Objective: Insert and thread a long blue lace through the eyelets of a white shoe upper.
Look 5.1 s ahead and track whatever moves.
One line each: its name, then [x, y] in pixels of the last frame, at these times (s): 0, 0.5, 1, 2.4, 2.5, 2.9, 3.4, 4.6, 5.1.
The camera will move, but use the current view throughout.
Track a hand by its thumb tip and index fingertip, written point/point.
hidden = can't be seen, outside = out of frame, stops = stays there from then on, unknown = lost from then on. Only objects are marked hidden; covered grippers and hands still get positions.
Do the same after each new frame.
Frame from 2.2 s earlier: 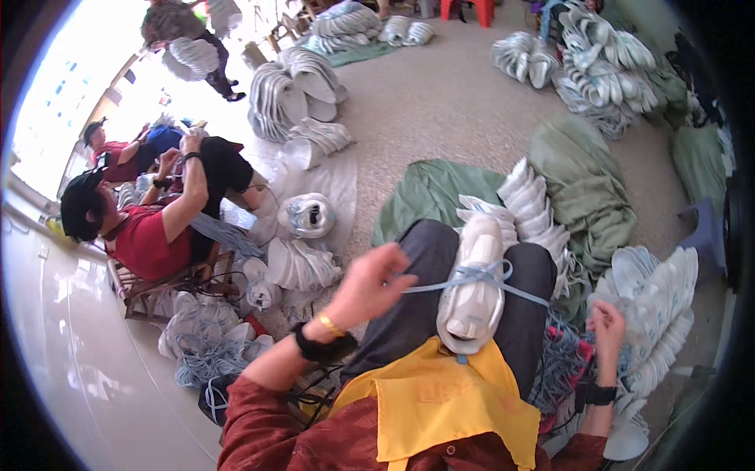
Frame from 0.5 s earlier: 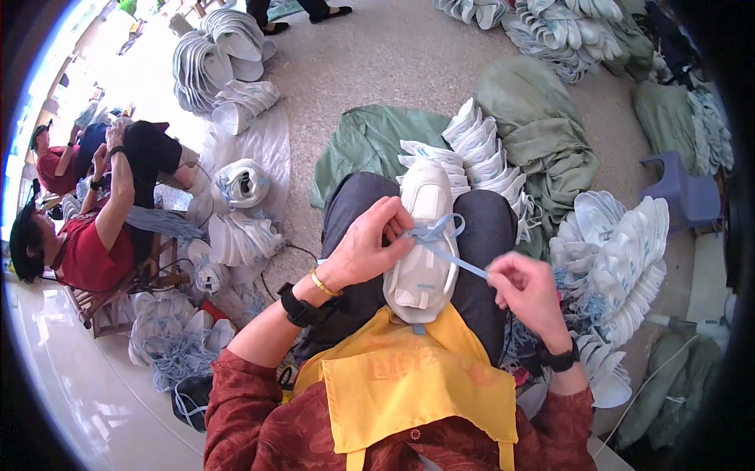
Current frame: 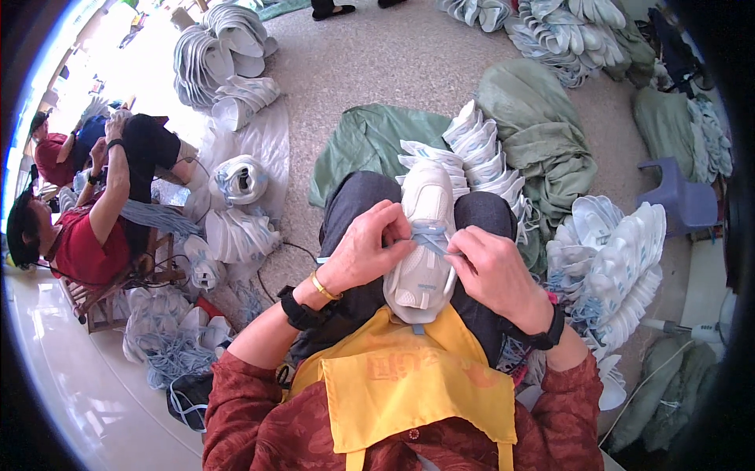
left hand: [411, 244]/[401, 238] [407, 248]/[397, 242] [363, 276]/[355, 268] [312, 240]/[307, 240] [313, 251]/[305, 248] [263, 247]/[255, 244] [172, 243]/[163, 242] [129, 221]/[127, 212] [133, 224]/[130, 216]
right hand: [452, 259]/[456, 249] [458, 242]/[462, 249] [450, 233]/[452, 233] [471, 277]/[471, 273] [477, 274]/[476, 271] [561, 277]/[560, 270] [615, 288]/[612, 285] [592, 311]/[597, 314] [598, 317]/[604, 317]

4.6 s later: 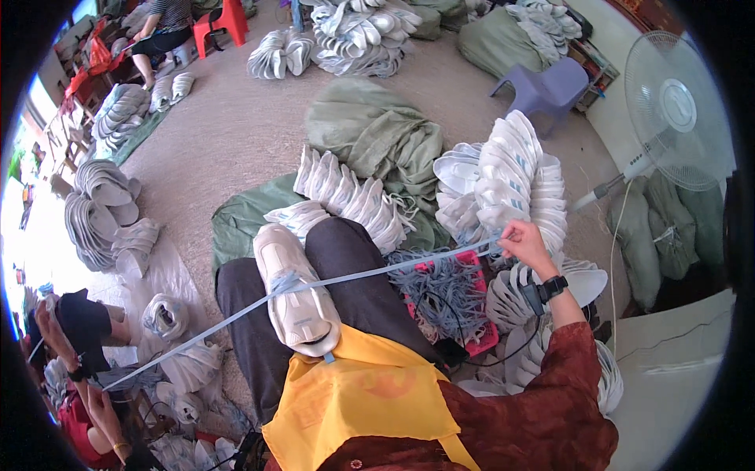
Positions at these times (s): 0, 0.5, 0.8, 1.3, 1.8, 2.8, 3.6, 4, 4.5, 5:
long blue shoelace: [289, 285] [289, 286] [288, 287] [291, 286] [301, 270] [272, 292] [288, 281] stops
left hand: [102, 391]/[97, 384] [106, 392]/[101, 386] [108, 391]/[104, 386] [114, 388]/[101, 375] [121, 382]/[119, 384] [71, 361]/[72, 363] [266, 316]/[262, 317] [269, 309]/[264, 310] [266, 295]/[263, 300] [274, 298]/[266, 303]
right hand: [500, 241]/[506, 239] [510, 240]/[515, 237] [509, 237]/[513, 235] [519, 230]/[516, 230] [565, 193]/[565, 193] [526, 152]/[521, 159] [317, 262]/[308, 257] [320, 270]/[313, 266] [317, 274]/[315, 271] [321, 272]/[320, 272]

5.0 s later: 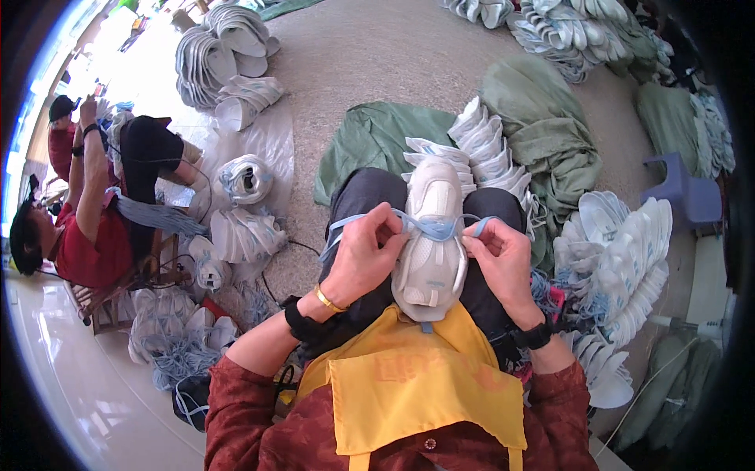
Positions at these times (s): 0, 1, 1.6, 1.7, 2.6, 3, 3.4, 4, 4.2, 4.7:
long blue shoelace: [435, 226] [434, 226] [429, 227] [428, 225] [428, 216] [427, 214] [424, 220] [452, 235] [452, 239] [435, 233]
left hand: [404, 235]/[394, 235] [411, 232]/[400, 229] [414, 242]/[399, 235] [411, 244]/[398, 235] [400, 239]/[397, 231] [401, 234]/[401, 228] [401, 238]/[399, 231] [439, 240]/[446, 225] [443, 252]/[446, 239] [238, 217]/[236, 231]
right hand: [465, 237]/[465, 236] [459, 248]/[465, 238] [451, 257]/[450, 248] [449, 254]/[450, 246] [410, 236]/[416, 231] [413, 235]/[414, 230] [411, 240]/[414, 234] [498, 233]/[508, 247] [485, 227]/[490, 240] [611, 280]/[610, 286]

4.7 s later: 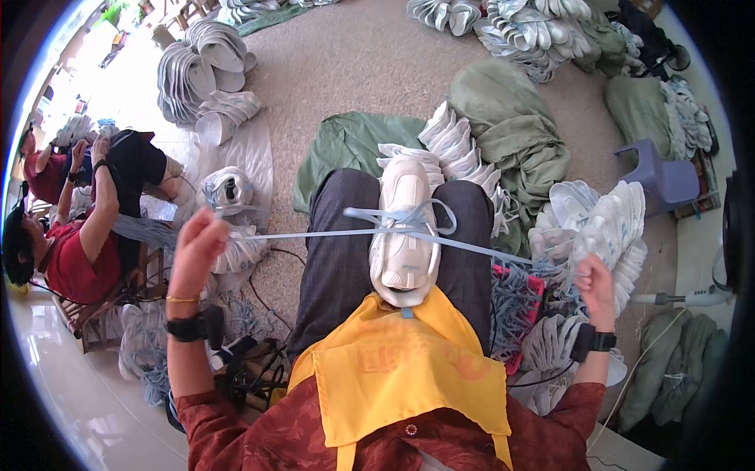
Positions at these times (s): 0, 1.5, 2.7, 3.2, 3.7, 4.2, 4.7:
long blue shoelace: [406, 223] [407, 222] [406, 227] [406, 228] [396, 238] [405, 232] [406, 229]
left hand: [225, 220]/[223, 234] [393, 234]/[385, 231] [385, 246]/[375, 242] [307, 279]/[297, 274] [353, 267]/[347, 264] [391, 236]/[382, 226] [391, 230]/[384, 226]
right hand: [583, 256]/[583, 262] [477, 284]/[480, 290] [437, 249]/[439, 241] [435, 237]/[431, 225] [403, 226]/[404, 221] [406, 219]/[410, 219] [410, 215]/[413, 213]

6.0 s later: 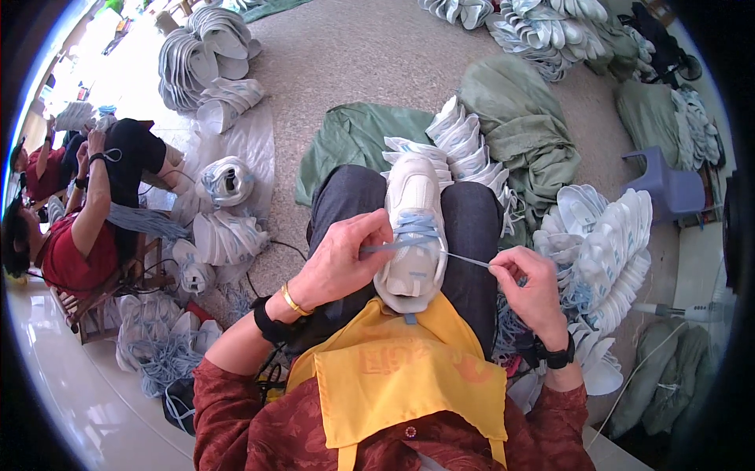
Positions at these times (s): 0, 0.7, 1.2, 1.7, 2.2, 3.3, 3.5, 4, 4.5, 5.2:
left hand: [389, 249]/[382, 243] [315, 251]/[310, 246] [220, 230]/[215, 228] [158, 231]/[151, 234] [139, 236]/[135, 236] [162, 176]/[160, 181] [322, 281]/[315, 275] [367, 245]/[364, 243] [370, 238]/[366, 237] [370, 238]/[366, 237]
right hand: [494, 266]/[497, 262] [545, 270]/[546, 265] [575, 272]/[573, 269] [596, 265]/[595, 263] [604, 270]/[603, 266] [599, 233]/[593, 228] [486, 286]/[477, 281] [451, 229]/[445, 223] [450, 236]/[448, 231] [447, 236]/[450, 231]

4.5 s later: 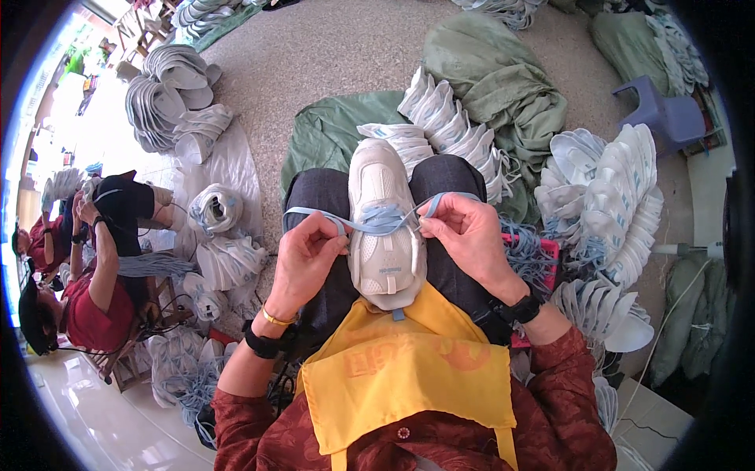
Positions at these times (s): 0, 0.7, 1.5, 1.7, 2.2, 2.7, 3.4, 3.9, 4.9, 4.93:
long blue shoelace: [381, 218] [382, 219] [384, 218] [386, 218] [387, 217] [385, 217] [371, 217] [373, 214] [371, 230] [374, 229]
left hand: [343, 240]/[338, 240] [343, 240]/[338, 240] [353, 233]/[345, 234] [353, 238]/[344, 239] [360, 234]/[350, 234] [359, 229]/[348, 231] [361, 247]/[351, 234] [356, 244]/[350, 237] [336, 231]/[336, 239] [321, 238]/[321, 245]
right hand: [425, 221]/[421, 215] [422, 221]/[423, 215] [421, 228]/[425, 220] [416, 247]/[422, 222] [426, 236]/[422, 223] [426, 240]/[421, 231] [371, 240]/[377, 234] [374, 238]/[372, 232] [442, 241]/[443, 251] [464, 244]/[466, 255]

